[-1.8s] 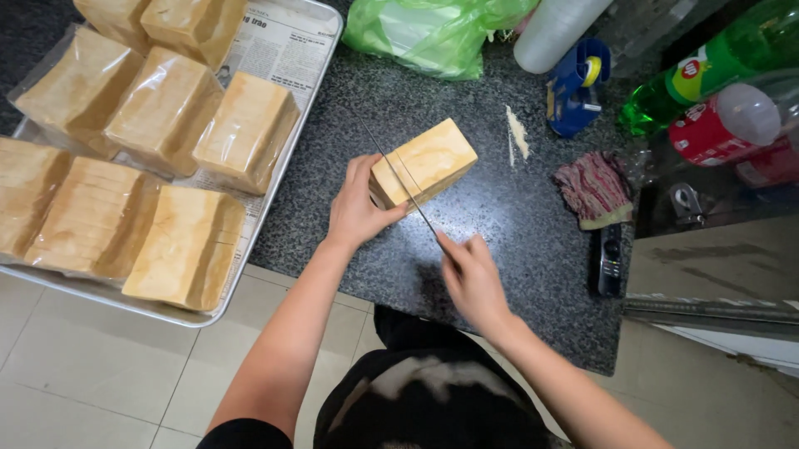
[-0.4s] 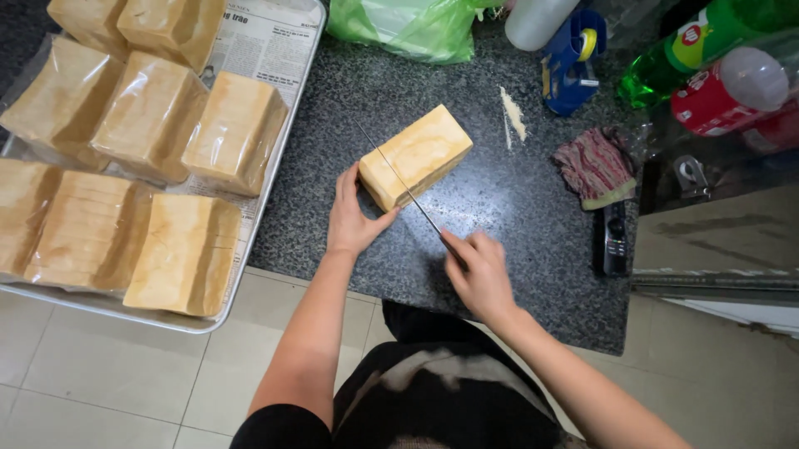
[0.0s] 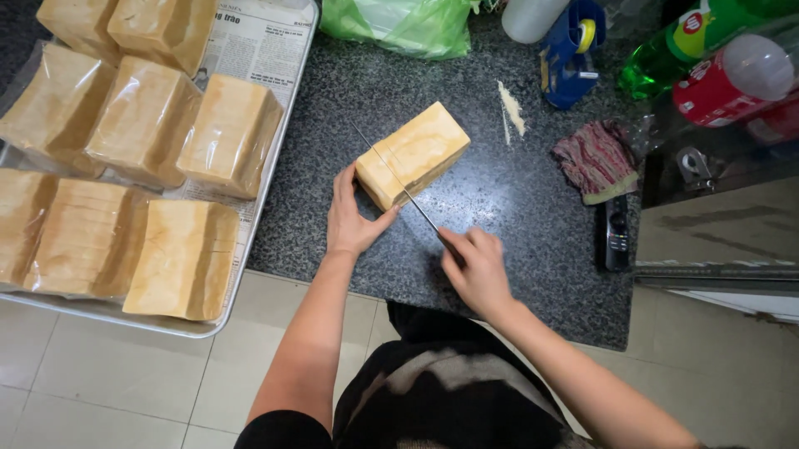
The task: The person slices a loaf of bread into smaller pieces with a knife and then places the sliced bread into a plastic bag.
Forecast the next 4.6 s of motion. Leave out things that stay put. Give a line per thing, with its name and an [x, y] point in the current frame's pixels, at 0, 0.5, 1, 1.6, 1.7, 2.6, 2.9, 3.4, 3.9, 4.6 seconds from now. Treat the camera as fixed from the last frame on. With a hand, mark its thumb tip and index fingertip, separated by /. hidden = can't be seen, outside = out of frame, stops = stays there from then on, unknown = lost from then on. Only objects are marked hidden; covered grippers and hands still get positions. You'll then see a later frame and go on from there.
long bread knife: [424, 216] [435, 229] [436, 231] [433, 228] [438, 236] [418, 214] [428, 225] [409, 201] [412, 209] [407, 208]
right hand: [445, 254]/[442, 232] [464, 277]/[460, 255] [468, 282]/[463, 259] [461, 274]/[458, 252] [469, 289]/[463, 264] [438, 250]/[435, 230] [453, 266]/[450, 246] [430, 241]/[426, 221] [432, 246]/[428, 227] [422, 235]/[419, 216]

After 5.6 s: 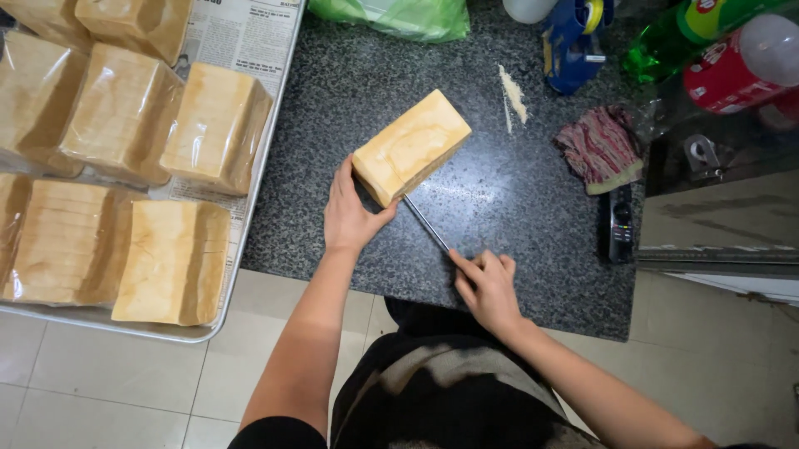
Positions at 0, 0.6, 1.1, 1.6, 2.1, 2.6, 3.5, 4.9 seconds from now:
long bread knife: [428, 227] [413, 201] [400, 235] [396, 247] [358, 211] [356, 199] [386, 220] [413, 233]
left hand: [396, 202]/[349, 154] [401, 215]/[343, 156] [367, 163]/[337, 153] [366, 164]/[340, 151] [366, 166]/[341, 150] [367, 166]/[343, 149] [368, 165]/[345, 150] [394, 211]/[353, 163]
right hand: [456, 279]/[449, 254] [434, 246]/[431, 220] [446, 265]/[438, 239] [455, 283]/[447, 257] [423, 246]/[415, 217] [415, 233]/[405, 206] [402, 222]/[394, 196] [444, 271]/[437, 247]

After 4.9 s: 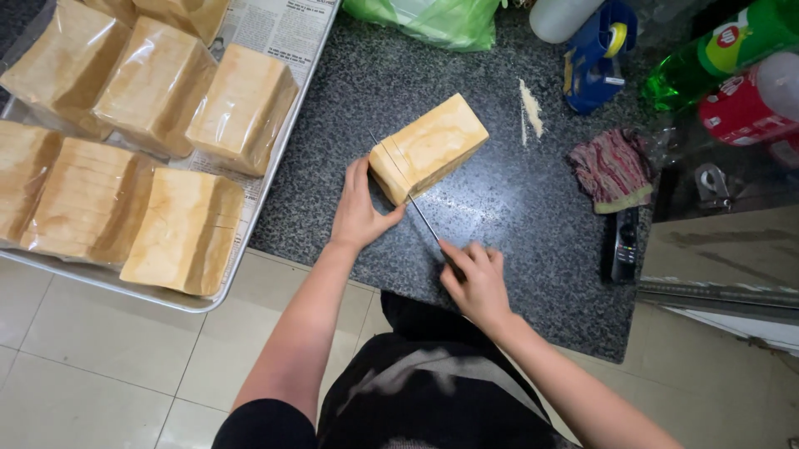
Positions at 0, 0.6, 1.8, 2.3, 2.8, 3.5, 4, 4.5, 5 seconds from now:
loaf of bread: [427, 147] [428, 148] [430, 148] [430, 146] [435, 146] [429, 139] [391, 33] [380, 19] [381, 47]
long bread knife: [422, 217] [430, 226] [430, 223] [422, 186] [539, 196] [539, 131] stops
left hand: [402, 206]/[367, 154] [404, 206]/[367, 154] [404, 205]/[367, 155] [406, 205]/[363, 150] [414, 200]/[372, 147] [373, 140]/[387, 142] [352, 68]/[337, 52] [329, 27]/[326, 18] [315, 39]/[337, 37]
right hand: [446, 270]/[442, 244] [458, 285]/[451, 259] [450, 279]/[446, 254] [436, 244]/[434, 219] [533, 253]/[537, 232] [463, 84]/[462, 88] [456, 19]/[452, 14] [436, 13]/[434, 12] [439, 35]/[432, 36]

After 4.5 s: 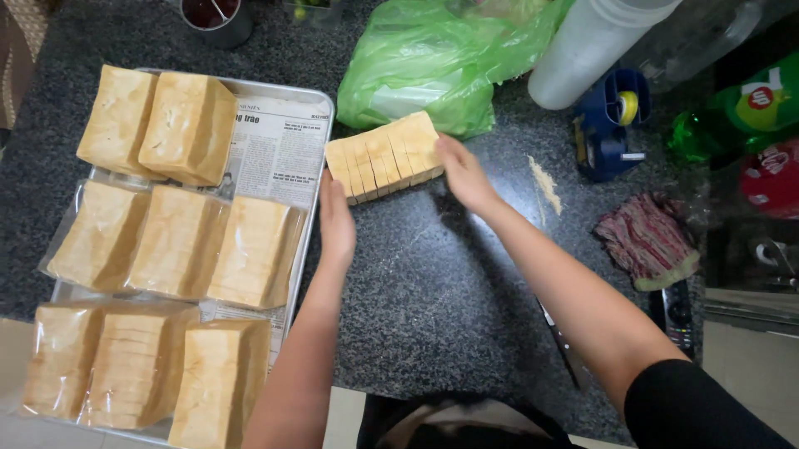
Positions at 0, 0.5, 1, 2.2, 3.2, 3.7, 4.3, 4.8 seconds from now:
loaf of bread: [385, 157] [389, 182] [362, 271] [321, 366] [339, 357] [381, 295] [429, 278] [424, 273]
long bread knife: [548, 318] [548, 318] [548, 318] [465, 359] [433, 273] [526, 272] [652, 233] [605, 427]
left hand: [336, 182]/[331, 164] [324, 191]/[344, 176] [354, 281]/[379, 263] [325, 389]/[346, 361] [338, 374]/[364, 347] [376, 302]/[402, 287] [422, 284]/[445, 279] [416, 280]/[438, 272]
right hand: [440, 142]/[437, 133] [446, 166]/[439, 160] [436, 342]/[425, 313] [508, 394]/[499, 381] [439, 292]/[434, 281] [555, 314]/[552, 305] [646, 266]/[652, 258] [609, 434]/[616, 423]

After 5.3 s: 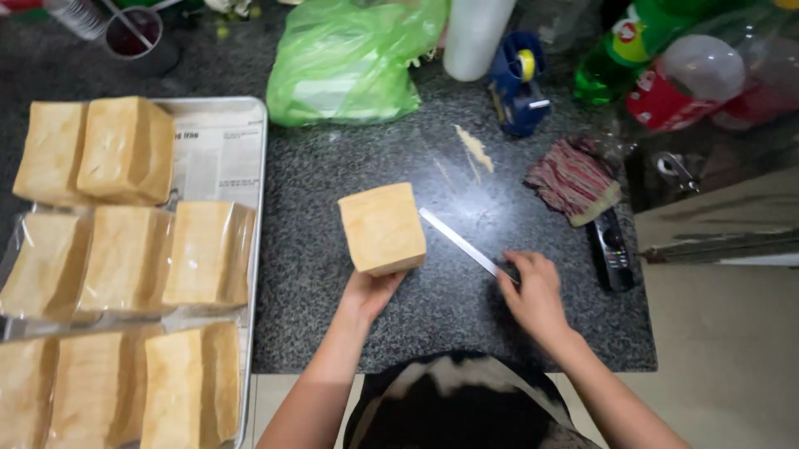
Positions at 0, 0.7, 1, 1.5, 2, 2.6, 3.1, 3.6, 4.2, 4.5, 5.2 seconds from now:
loaf of bread: [382, 229] [406, 224] [409, 239] stops
long bread knife: [476, 254] [505, 274] stops
clear plastic bag: hidden hidden hidden hidden [330, 63] [339, 193] [357, 223] [405, 187] [388, 140] [410, 142] [446, 263]
left hand: [371, 248]/[387, 237] [374, 237]/[365, 229] [348, 203]/[348, 202] [314, 99]/[315, 99] [288, 38]/[287, 41] [388, 95]/[386, 76] [363, 124]/[352, 115] [269, 41]/[298, 19] [295, 172]/[310, 145] [333, 206]/[346, 189] [377, 263]/[386, 243]
right hand: [500, 275]/[504, 258] [429, 224]/[428, 200] [444, 223]/[438, 203] [476, 184]/[462, 180] [467, 174]/[451, 170] [406, 137]/[436, 10] [414, 89]/[407, 120] [548, 7]/[565, 75] [446, 172]/[434, 164] [453, 157]/[447, 154] [459, 245]/[437, 226]

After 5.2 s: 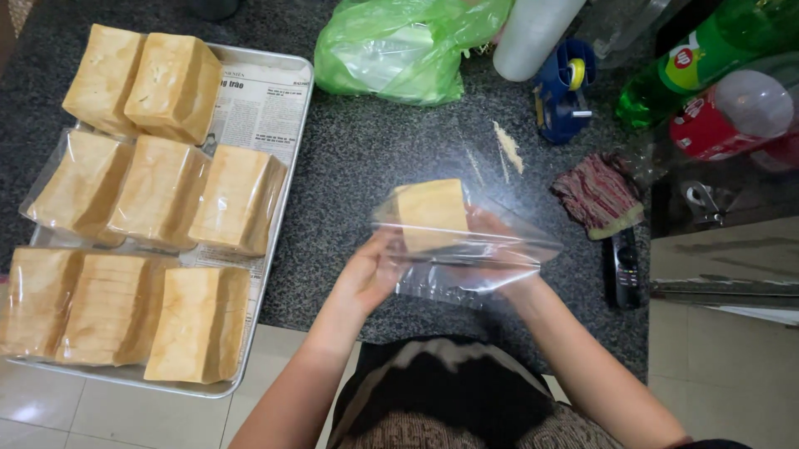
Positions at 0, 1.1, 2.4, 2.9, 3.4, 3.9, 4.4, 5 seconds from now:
loaf of bread: [432, 217] [428, 217] [403, 186] [413, 222] [398, 202] [399, 211] [415, 203] [412, 199]
clear plastic bag: [459, 243] [426, 222] [401, 174] [409, 208] [393, 183] [402, 198] [424, 190] [421, 181]
left hand: [393, 231]/[404, 216] [385, 225]/[381, 221] [393, 249]/[382, 244] [343, 150]/[342, 178] [402, 177]/[393, 182] [367, 246]/[372, 242] [347, 210]/[326, 157] [414, 219]/[362, 189]
right hand: [477, 225]/[457, 205] [449, 214]/[454, 197] [434, 240]/[433, 233] [469, 179]/[482, 192] [435, 147]/[439, 148] [413, 146]/[429, 145] [529, 155]/[517, 140] [444, 203]/[449, 170]

